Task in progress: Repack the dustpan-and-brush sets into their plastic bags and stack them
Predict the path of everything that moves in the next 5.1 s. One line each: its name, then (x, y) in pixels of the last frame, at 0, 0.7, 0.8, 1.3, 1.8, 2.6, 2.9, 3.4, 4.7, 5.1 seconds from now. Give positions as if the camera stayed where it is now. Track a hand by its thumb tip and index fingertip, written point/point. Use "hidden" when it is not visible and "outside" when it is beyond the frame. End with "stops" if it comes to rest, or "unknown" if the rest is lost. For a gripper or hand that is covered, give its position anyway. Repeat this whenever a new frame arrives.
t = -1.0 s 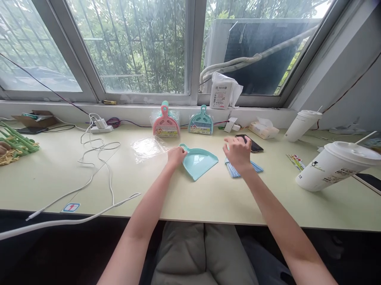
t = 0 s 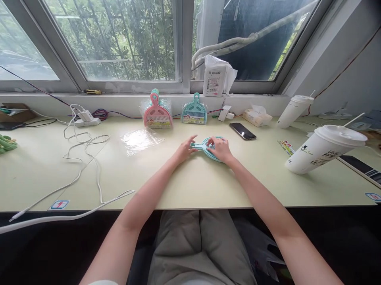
teal dustpan: (211, 150) (211, 156) (211, 159) (203, 157) (200, 138) (197, 140) (197, 141) (199, 135) (196, 130) (197, 135)
teal brush with blue bristles: (213, 149) (213, 156) (213, 160) (206, 159) (201, 141) (198, 143) (199, 143) (199, 136) (196, 130) (197, 135)
colorful paper label: (286, 147) (286, 147) (286, 147) (286, 147) (286, 147) (284, 147) (252, 128) (208, 138) (204, 135) (202, 138)
left hand: (197, 151)/(198, 139) (194, 147)/(200, 146) (191, 143)/(198, 142) (193, 132)/(195, 127) (194, 139)/(194, 137) (191, 140)/(190, 138) (193, 139)/(192, 137) (196, 143)/(194, 135) (177, 131)/(178, 129) (158, 145)/(160, 141)
right hand: (209, 148)/(208, 145) (208, 149)/(209, 148) (206, 151)/(208, 149) (209, 145)/(208, 149) (262, 135)/(264, 131) (268, 143)/(271, 140) (246, 127)/(248, 121) (190, 141)/(194, 129) (204, 137)/(203, 136) (204, 139)/(203, 138)

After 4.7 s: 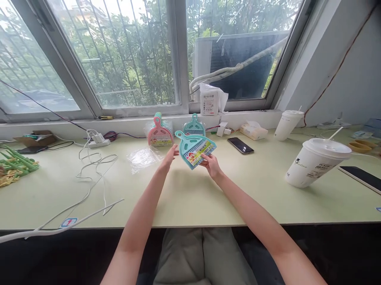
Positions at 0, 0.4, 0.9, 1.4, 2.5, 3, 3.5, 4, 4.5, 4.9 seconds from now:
teal dustpan: (194, 148) (195, 152) (200, 150) (193, 158) (192, 156) (192, 157) (192, 154) (195, 148) stops
teal brush with blue bristles: (194, 148) (195, 152) (200, 150) (193, 158) (192, 156) (192, 157) (192, 154) (195, 148) stops
colorful paper label: (199, 153) (198, 155) (204, 151) (197, 158) (196, 158) (194, 160) (195, 158) (198, 155) stops
clear plastic bag: (145, 158) (147, 160) (174, 151) (173, 151) (170, 145) (173, 146) (177, 142) (184, 140) stops
left hand: (177, 149)/(178, 147) (161, 163)/(163, 159) (176, 161)/(181, 162) (171, 159)/(173, 161) (177, 151)/(178, 151) (178, 152)/(181, 146) (175, 148)/(169, 142) (187, 152)/(189, 149) (188, 153)/(189, 148) (186, 152)/(185, 144)

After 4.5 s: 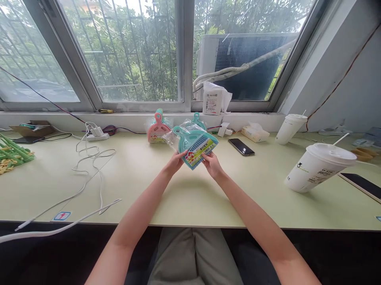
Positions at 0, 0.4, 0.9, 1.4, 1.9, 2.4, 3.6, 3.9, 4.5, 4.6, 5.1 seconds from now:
teal dustpan: (196, 145) (195, 145) (198, 143) (200, 143) (201, 143) (201, 141) (202, 139) (199, 141) (198, 142) stops
clear plastic bag: (186, 138) (185, 137) (193, 139) (197, 142) (197, 142) (199, 141) (201, 140) (198, 142) stops
left hand: (188, 151)/(189, 146) (186, 149)/(186, 141) (189, 152)/(193, 149) (196, 157)/(199, 152) (197, 154)/(197, 149) (195, 155)/(196, 148) (197, 156)/(200, 152) (192, 151)/(194, 146) (195, 155)/(197, 150) stops
right hand: (202, 152)/(202, 149) (200, 153)/(200, 150) (202, 152)/(202, 151) (204, 151)/(205, 150) (204, 151)/(205, 149) (213, 146)/(211, 148) (206, 151)/(212, 146) (203, 153)/(208, 147) (203, 152)/(209, 145) (203, 152)/(209, 146) (204, 150)/(205, 148)

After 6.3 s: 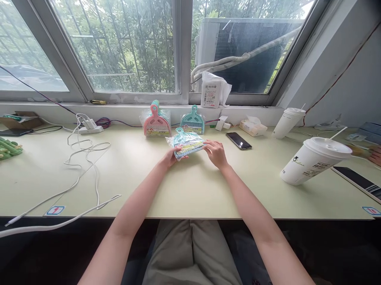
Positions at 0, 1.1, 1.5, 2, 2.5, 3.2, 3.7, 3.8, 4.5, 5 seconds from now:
teal dustpan: (188, 143) (194, 142) (195, 139) (176, 136) (152, 126) (156, 126) stops
teal brush with blue bristles: (188, 143) (194, 142) (195, 140) (176, 137) (152, 126) (156, 126) stops
colorful paper label: (189, 148) (195, 148) (195, 146) (177, 143) (154, 134) stops
clear plastic bag: (186, 143) (193, 142) (194, 140) (176, 136) (152, 126) (156, 126) stops
teal dustpan: (193, 121) (193, 121) (193, 121) (193, 121) (193, 121) (187, 121) (192, 127) (191, 132) (196, 138) (196, 140)
teal brush with blue bristles: (193, 123) (193, 123) (193, 123) (193, 123) (193, 123) (191, 124) (191, 134) (189, 138) (187, 143) (192, 143)
colorful paper label: (192, 129) (192, 129) (192, 129) (192, 129) (192, 129) (191, 131) (190, 141) (188, 146) (189, 152) (197, 150)
clear plastic bag: (193, 121) (193, 121) (193, 121) (193, 121) (193, 121) (191, 123) (191, 132) (189, 137) (187, 146) (192, 145)
left hand: (182, 148)/(184, 146) (186, 148)/(189, 146) (185, 148)/(185, 146) (164, 144)/(164, 144) (153, 143)/(155, 142) (156, 142)/(158, 143) (162, 144)/(163, 143) (170, 145)/(169, 141) (178, 145)/(178, 145) (181, 146)/(186, 150)
right hand: (205, 148)/(201, 149) (208, 145)/(209, 141) (208, 145)/(209, 143) (191, 146)/(190, 142) (169, 136)/(168, 131) (200, 131)/(206, 129) (201, 141)/(202, 136) (200, 145)/(199, 140) (200, 156)/(194, 158) (201, 149)/(201, 149)

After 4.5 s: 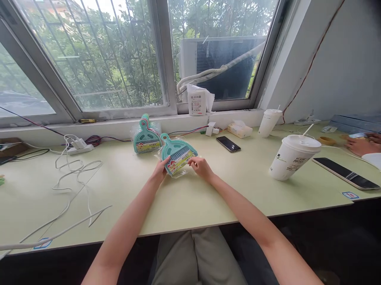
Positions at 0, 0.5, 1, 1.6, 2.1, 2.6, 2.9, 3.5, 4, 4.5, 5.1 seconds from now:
teal dustpan: (178, 154) (182, 154) (184, 158) (180, 165) (185, 154) (177, 162) (188, 169) (186, 167) (186, 169) (180, 171) (180, 171)
teal brush with blue bristles: (178, 154) (183, 154) (185, 158) (180, 165) (186, 154) (178, 163) (189, 172) (187, 170) (200, 163) (210, 169) (210, 168)
colorful paper label: (181, 162) (188, 160) (190, 161) (186, 167) (189, 160) (211, 155) stops
clear plastic bag: (179, 157) (182, 156) (181, 159) (170, 166) (131, 169) stops
left hand: (170, 157)/(171, 157) (173, 158)/(178, 160) (166, 155)/(170, 158) (157, 156)/(155, 157) (160, 152)/(160, 152) (166, 155)/(169, 159) (179, 161)/(180, 164) (179, 159)/(183, 162) (178, 158)/(181, 163) (169, 163)/(171, 164) (165, 157)/(167, 152)
right hand: (192, 165)/(187, 167) (193, 158)/(193, 158) (194, 158)/(196, 153) (192, 162)/(191, 156) (195, 157)/(196, 153) (215, 152)/(212, 156) (203, 154)/(203, 160) (186, 162)/(188, 160) (199, 152)/(194, 158) (210, 156)/(211, 159) (213, 153)/(215, 156)

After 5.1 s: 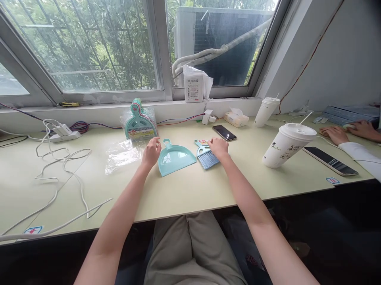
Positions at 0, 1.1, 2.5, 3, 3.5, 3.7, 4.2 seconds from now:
teal dustpan: (175, 158) (183, 157) (191, 157) stops
teal brush with blue bristles: (206, 156) (196, 160) stops
left hand: (160, 145)/(161, 139) (175, 155)/(171, 161) (173, 157)/(179, 156) (172, 157)/(179, 157) stops
right hand: (209, 141)/(211, 145) (191, 152)/(193, 151) (184, 156)/(186, 155) stops

